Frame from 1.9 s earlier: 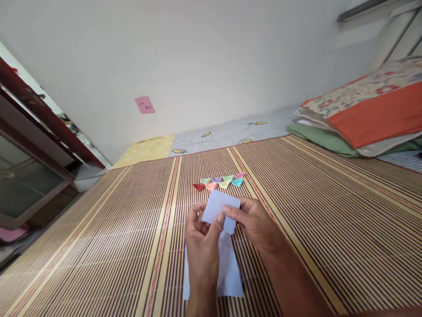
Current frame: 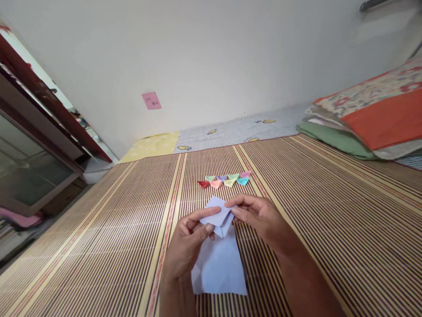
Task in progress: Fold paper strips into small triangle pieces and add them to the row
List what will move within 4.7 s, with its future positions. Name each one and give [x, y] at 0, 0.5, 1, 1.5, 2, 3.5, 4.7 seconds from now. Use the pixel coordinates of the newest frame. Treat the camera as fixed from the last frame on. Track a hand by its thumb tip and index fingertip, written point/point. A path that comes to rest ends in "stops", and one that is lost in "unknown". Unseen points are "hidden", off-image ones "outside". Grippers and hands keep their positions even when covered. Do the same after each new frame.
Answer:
small folded lavender paper: [218, 217] [218, 218] [218, 219] [218, 218] [216, 221] [224, 222] [221, 224]
left hand: [216, 225]/[216, 209] [213, 213]/[216, 223] [219, 214]/[218, 217] [220, 212]/[219, 216] [218, 209]/[211, 218] [222, 210]/[217, 215] [227, 215]/[220, 215]
right hand: [231, 208]/[226, 208] [228, 217]/[225, 211] [226, 207]/[228, 218] [223, 206]/[227, 217] [225, 206]/[230, 219] [227, 204]/[229, 214] [226, 214]/[237, 227]

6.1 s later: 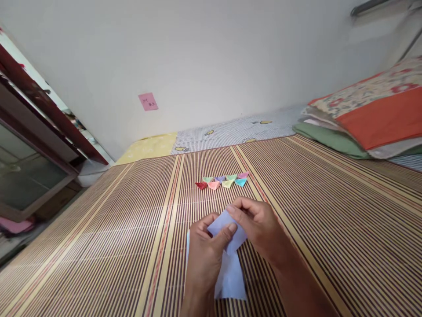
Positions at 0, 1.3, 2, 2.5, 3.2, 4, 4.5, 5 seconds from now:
small folded lavender paper: [228, 231] [224, 229] [229, 233] [220, 222] [222, 212] [221, 212] [216, 210] [217, 214]
left hand: [236, 222]/[227, 231] [230, 220]/[222, 233] [236, 225]/[226, 243] [222, 216]/[217, 216] [224, 217]/[222, 211] [221, 214]/[215, 216] [221, 213]/[216, 212] [224, 213]/[219, 212]
right hand: [227, 208]/[233, 223] [229, 212]/[228, 220] [228, 208]/[238, 229] [221, 214]/[226, 224] [223, 210]/[225, 217] [225, 209]/[225, 217] [229, 207]/[230, 209] [229, 207]/[230, 212]

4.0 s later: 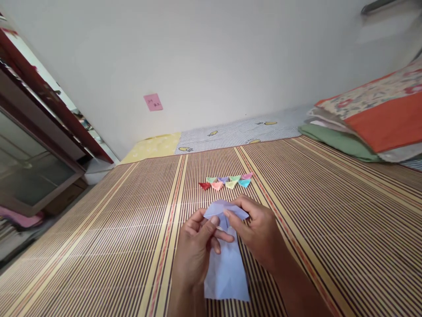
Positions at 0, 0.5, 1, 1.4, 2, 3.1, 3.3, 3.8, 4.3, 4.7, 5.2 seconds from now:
small folded lavender paper: [225, 212] [220, 210] [221, 214] [224, 216] [227, 219] [228, 221] [228, 221] [228, 221] [225, 216] [224, 219] [223, 222]
left hand: [225, 214]/[219, 216] [226, 213]/[220, 212] [228, 214]/[223, 213] [230, 216]/[225, 216] [229, 215]/[227, 219] [228, 218]/[229, 224] [230, 218]/[229, 225] [236, 225]/[230, 227] [228, 219]/[228, 221] [210, 212]/[228, 222] [209, 223]/[224, 222]
right hand: [229, 209]/[229, 217] [233, 208]/[234, 209] [234, 207]/[234, 212] [234, 207]/[235, 210] [234, 211]/[239, 215] [237, 215]/[242, 220] [238, 214]/[242, 221] [236, 214]/[239, 210] [235, 214]/[241, 225] [231, 214]/[237, 228] [228, 219]/[234, 231]

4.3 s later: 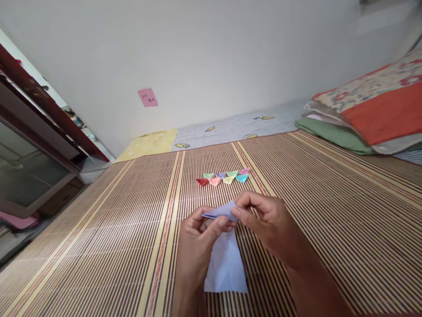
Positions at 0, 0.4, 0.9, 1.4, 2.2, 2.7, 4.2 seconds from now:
small folded lavender paper: [223, 211] [222, 214] [220, 218] [221, 222] [221, 214] [219, 216] [218, 211]
left hand: [225, 214]/[225, 216] [207, 208]/[225, 218] [206, 219]/[222, 218] [206, 221]/[228, 244] [224, 213]/[221, 211] [226, 215]/[223, 214] [216, 210]/[214, 217]
right hand: [232, 209]/[238, 220] [229, 210]/[235, 223] [225, 214]/[231, 226] [225, 215]/[233, 232] [231, 205]/[236, 223] [229, 206]/[234, 224] [218, 216]/[223, 219]

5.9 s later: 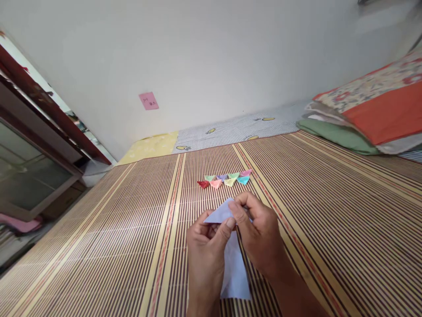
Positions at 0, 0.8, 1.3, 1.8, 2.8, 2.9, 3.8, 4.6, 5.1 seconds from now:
small folded lavender paper: [223, 213] [223, 215] [215, 212] [208, 210] [223, 220] [225, 218] [233, 215] [215, 214] [224, 214]
left hand: [235, 217]/[230, 215] [228, 218]/[228, 223] [218, 214]/[214, 218] [213, 210]/[205, 212] [235, 220]/[228, 234] [237, 221]/[230, 232] [225, 216]/[229, 226] [214, 208]/[210, 208] [218, 208]/[220, 206]
right hand: [232, 201]/[234, 218] [230, 202]/[235, 217] [219, 221]/[232, 230] [242, 203]/[243, 215] [231, 209]/[231, 221] [232, 206]/[233, 220] [236, 201]/[239, 213] [223, 218]/[217, 205] [230, 213]/[221, 201]

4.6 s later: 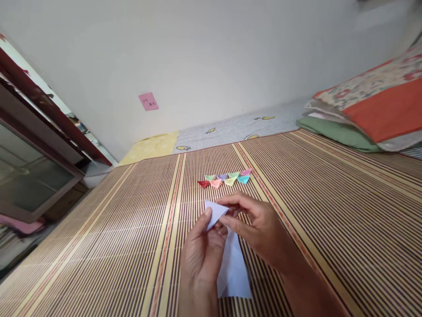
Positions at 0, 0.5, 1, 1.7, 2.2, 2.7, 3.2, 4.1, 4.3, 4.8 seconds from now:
small folded lavender paper: [215, 213] [223, 213] [223, 213] [224, 221] [218, 220] [218, 225] [223, 229] [211, 216] [212, 217] [219, 219]
left hand: [214, 208]/[210, 207] [218, 208]/[220, 205] [217, 208]/[216, 210] [212, 208]/[213, 212] [210, 216]/[214, 205] [210, 215]/[214, 202] [215, 214]/[216, 209] [216, 207]/[212, 200] [219, 209]/[218, 213] [231, 211]/[228, 225]
right hand: [223, 217]/[216, 204] [229, 213]/[220, 201] [229, 214]/[212, 206] [233, 218]/[212, 214] [223, 220]/[206, 213] [230, 219]/[206, 216] [228, 219]/[215, 220] [217, 209]/[217, 220] [222, 205]/[227, 224] [231, 206]/[222, 203]

